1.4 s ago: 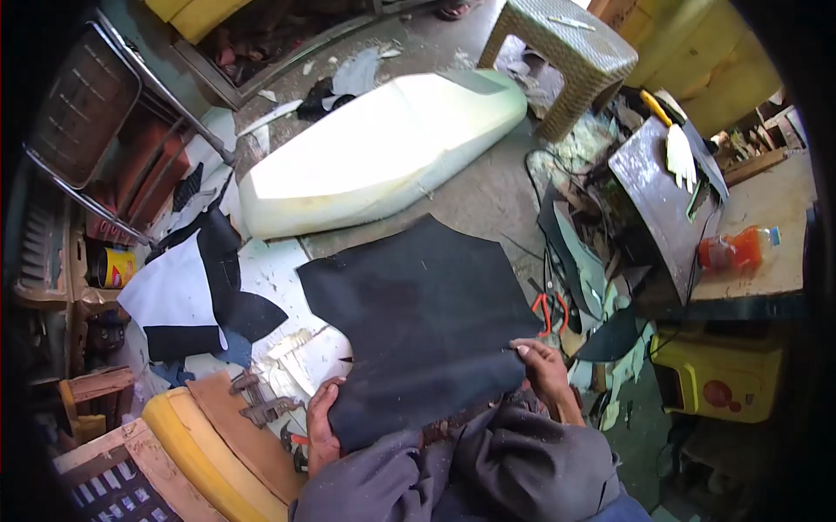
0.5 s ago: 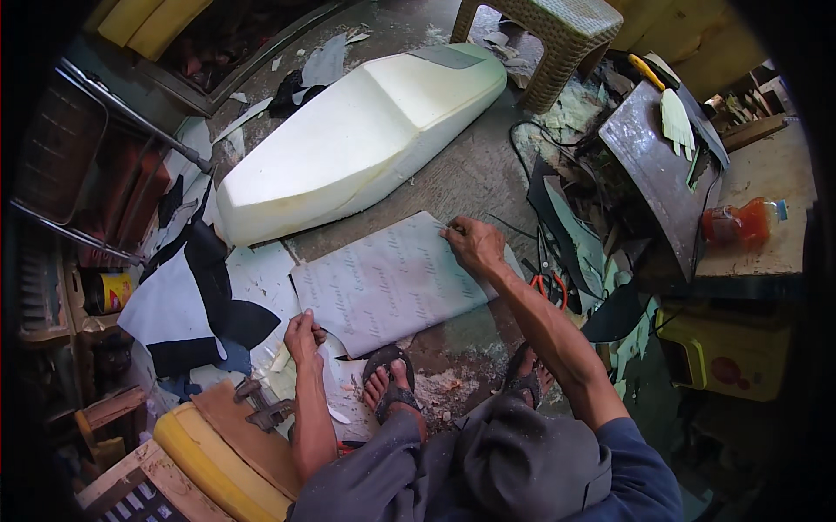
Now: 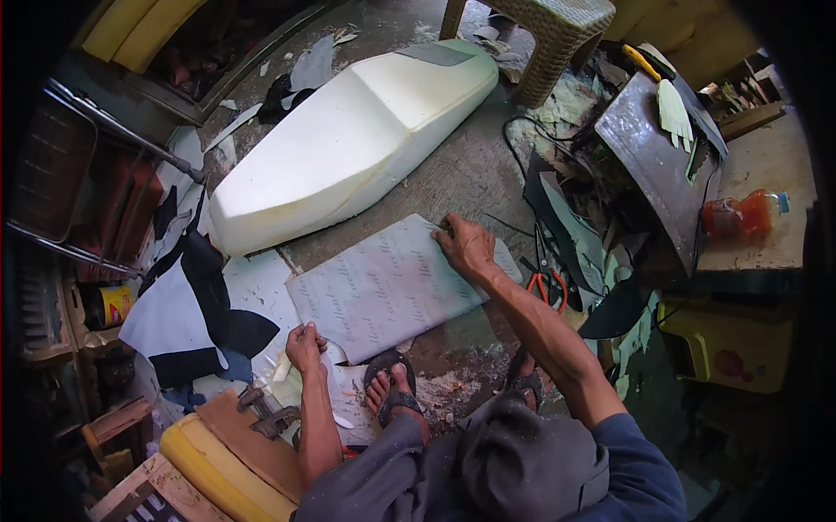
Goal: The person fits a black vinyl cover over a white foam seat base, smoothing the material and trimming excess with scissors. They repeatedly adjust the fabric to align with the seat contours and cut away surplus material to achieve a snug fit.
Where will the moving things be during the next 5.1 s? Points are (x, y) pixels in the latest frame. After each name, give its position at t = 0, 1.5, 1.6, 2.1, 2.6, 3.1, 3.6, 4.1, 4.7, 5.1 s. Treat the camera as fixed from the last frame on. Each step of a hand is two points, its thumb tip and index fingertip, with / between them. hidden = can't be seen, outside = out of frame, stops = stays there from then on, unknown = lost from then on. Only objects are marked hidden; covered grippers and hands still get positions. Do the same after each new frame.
wide black vinyl panel with printed grey backing: (389, 287) (403, 283) (401, 284) (410, 281) (409, 283) (407, 283) stops
orange-handled scissors: (545, 274) (545, 292) (548, 304) (538, 327) (535, 321) (536, 315) (530, 308) (524, 294) stops
left hand: (309, 322)/(307, 327) (486, 306)/(500, 290) (485, 306)/(499, 291) (492, 301)/(498, 290) (500, 299)/(504, 291) stops
right hand: (437, 233)/(448, 226) (541, 318)/(553, 303) (541, 323)/(554, 316) (525, 344)/(540, 340) (519, 333)/(534, 338) (521, 329)/(532, 334) (516, 322)/(529, 327) (514, 308)/(526, 316) stops

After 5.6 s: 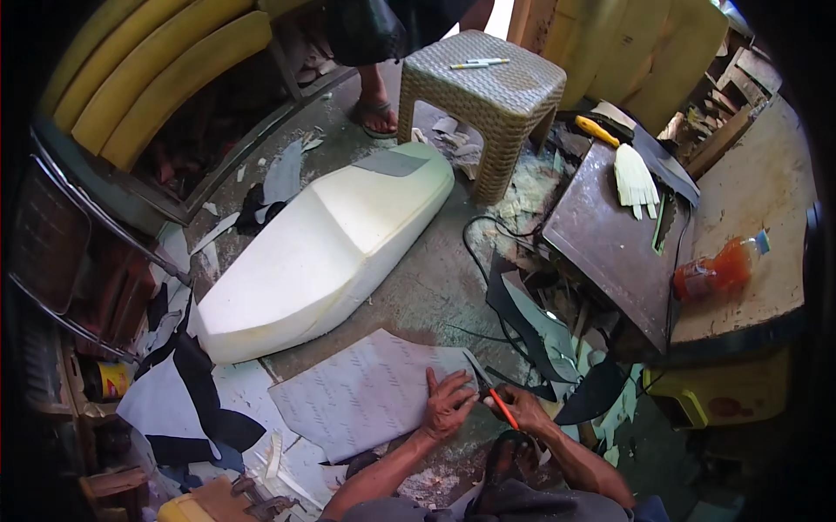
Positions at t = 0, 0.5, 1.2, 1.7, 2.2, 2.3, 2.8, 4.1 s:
orange-handled scissors: (492, 391) (490, 385) (491, 379) (495, 369) (492, 365) (489, 362) (486, 358) (490, 328)
right hand: (485, 401)/(497, 406) (486, 397)/(496, 397) (488, 394)/(502, 394) (495, 384)/(510, 381) (492, 381)/(510, 372) (489, 379)/(509, 370) (489, 374)/(505, 364) (487, 343)/(507, 339)

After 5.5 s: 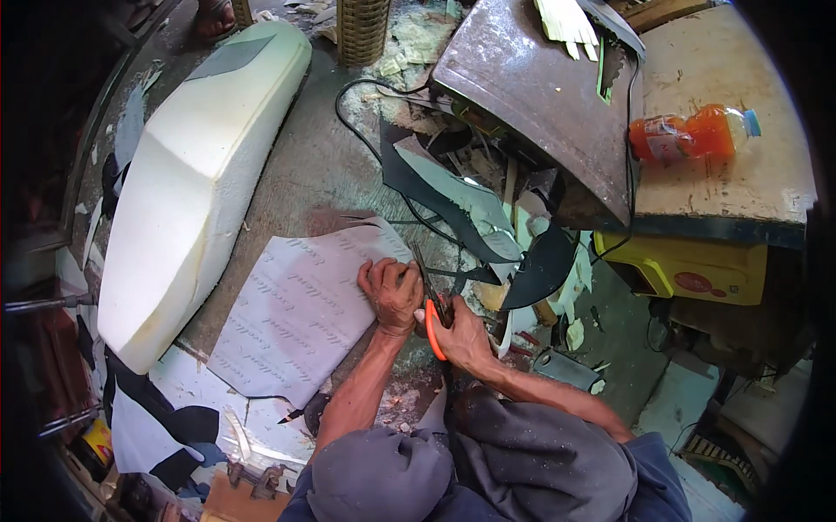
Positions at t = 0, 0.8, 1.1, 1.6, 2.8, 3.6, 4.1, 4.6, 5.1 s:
wide black vinyl panel with printed grey backing: (304, 307) (309, 305) (297, 312) (332, 317) (263, 396) (313, 288) (319, 308) (321, 289) (296, 288)
orange-handled scissors: (430, 303) (430, 299) (489, 289) (481, 311) stops
left hand: (416, 276)/(414, 265) (419, 273)/(417, 261) (346, 287)/(329, 269) (310, 375)/(302, 357) (216, 419)/(192, 395) (245, 392)/(234, 367) (259, 427)/(233, 398) (269, 412)/(247, 392) (233, 327)/(227, 305)
right hand: (420, 314)/(449, 313) (416, 307)/(438, 312) (497, 299)/(510, 282) (318, 339)/(328, 306) (391, 269)/(362, 260) (451, 288)/(441, 270) (459, 326)/(455, 296) (444, 324)/(445, 297) (375, 301)/(384, 288)

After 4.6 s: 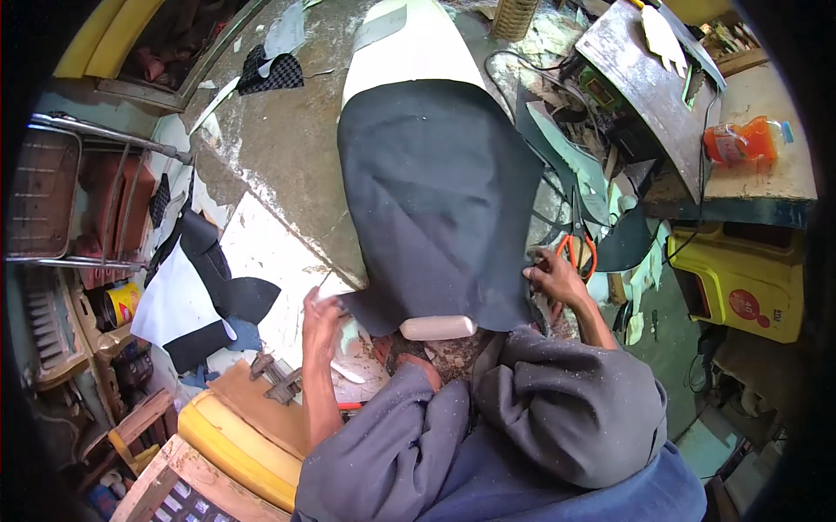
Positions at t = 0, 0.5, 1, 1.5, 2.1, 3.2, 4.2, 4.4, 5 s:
wide black vinyl panel with printed grey backing: (434, 202) (420, 182) (420, 147) (420, 146) (421, 148) (435, 221) stops
black vinyl panel with curved wings: (222, 281) (222, 281) (222, 281) (222, 281) (222, 281) (222, 281) (114, 312) (84, 328) (527, 179)
left hand: (334, 306)/(317, 284) (346, 200)/(340, 190) (403, 287)/(386, 266) (402, 284)/(394, 278) (326, 121)/(317, 116) (346, 171)/(335, 171) (91, 282)/(94, 263) (48, 261)/(44, 213) (315, 118)/(319, 109)
right hand: (532, 268)/(537, 248) (485, 216)/(494, 212) (486, 279)/(495, 260) (487, 278)/(496, 268) (468, 84)/(479, 70) (428, 168)/(423, 131) (390, 185)/(382, 136) (374, 96)/(369, 84) (620, 217)/(573, 168)

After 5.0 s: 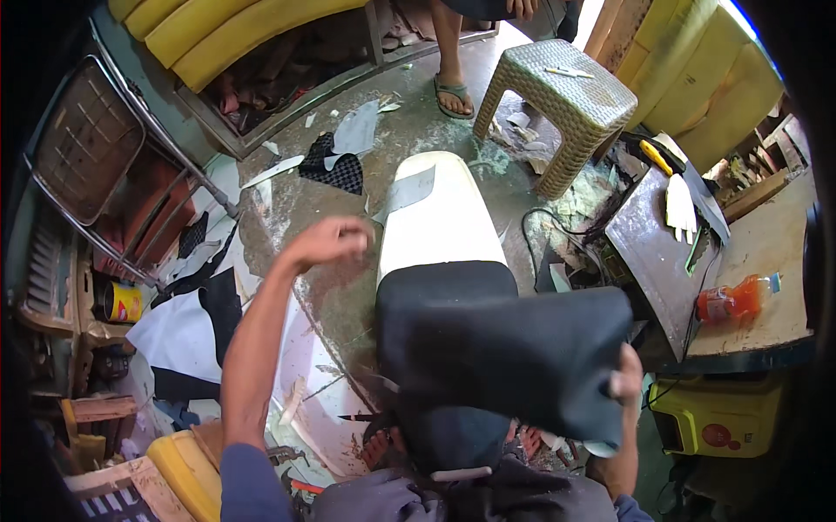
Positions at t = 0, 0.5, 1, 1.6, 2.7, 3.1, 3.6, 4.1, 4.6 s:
black vinyl panel with curved wings: (536, 359) (570, 353) (496, 240) (430, 212) (446, 221) (444, 223) (472, 224) (469, 219) (457, 210)
small grey vinyl scrap: (409, 191) (256, 216) (264, 228) stops
left hand: (362, 241)/(365, 229) (321, 198)/(291, 181) (372, 273)/(388, 273) (354, 234)/(358, 230) (339, 285)/(339, 280) (337, 321)/(331, 303) (330, 305)/(322, 280) (420, 289)/(432, 252) (444, 265)/(451, 235)
right hand: (600, 388)/(571, 342) (628, 396)/(599, 349) (572, 261)/(556, 206) (498, 234)/(503, 216) (522, 273)/(523, 258) (529, 289)/(531, 265) (505, 309)/(519, 285) (494, 316)/(509, 293) (486, 300)/(495, 281)

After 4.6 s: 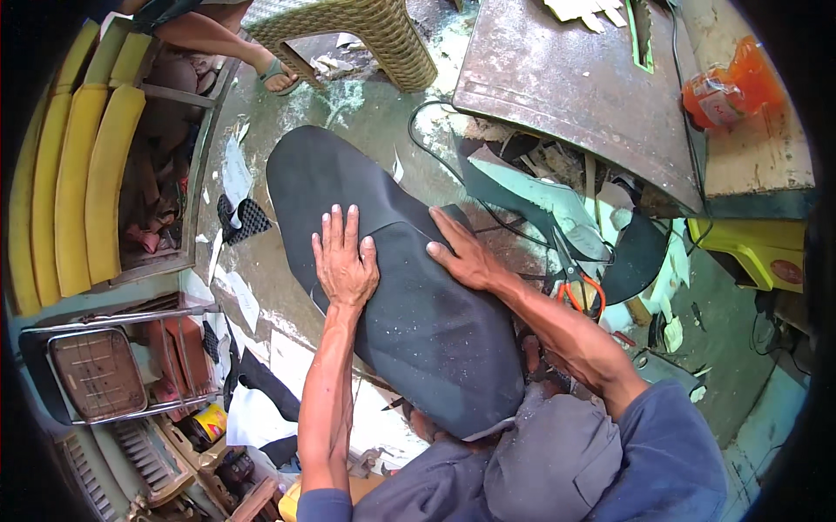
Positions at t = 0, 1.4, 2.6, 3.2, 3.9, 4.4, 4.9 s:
wide black vinyl panel with printed grey backing: (425, 326) (341, 344) (333, 339) stops
orange-handled scissors: (575, 278) (575, 278) (575, 278) (575, 278) (578, 274) (570, 285) (470, 324)
white foam seat base: (389, 277) (338, 280) (327, 277) stops
black vinyl panel with curved wings: (333, 187) (303, 205) (301, 211) (302, 209) (296, 213) stops
left hand: (365, 239)/(352, 208) (360, 289)/(324, 249) (403, 314)/(394, 281) (401, 328)/(385, 299) (400, 332)/(392, 304) (398, 342)/(380, 313) (336, 315)/(319, 296)
right hand: (426, 246)/(434, 210) (389, 279)/(388, 246) (404, 250)/(392, 222) (406, 244)/(399, 216) (568, 299)/(582, 268) (579, 312)/(583, 278) (484, 334)/(491, 314)

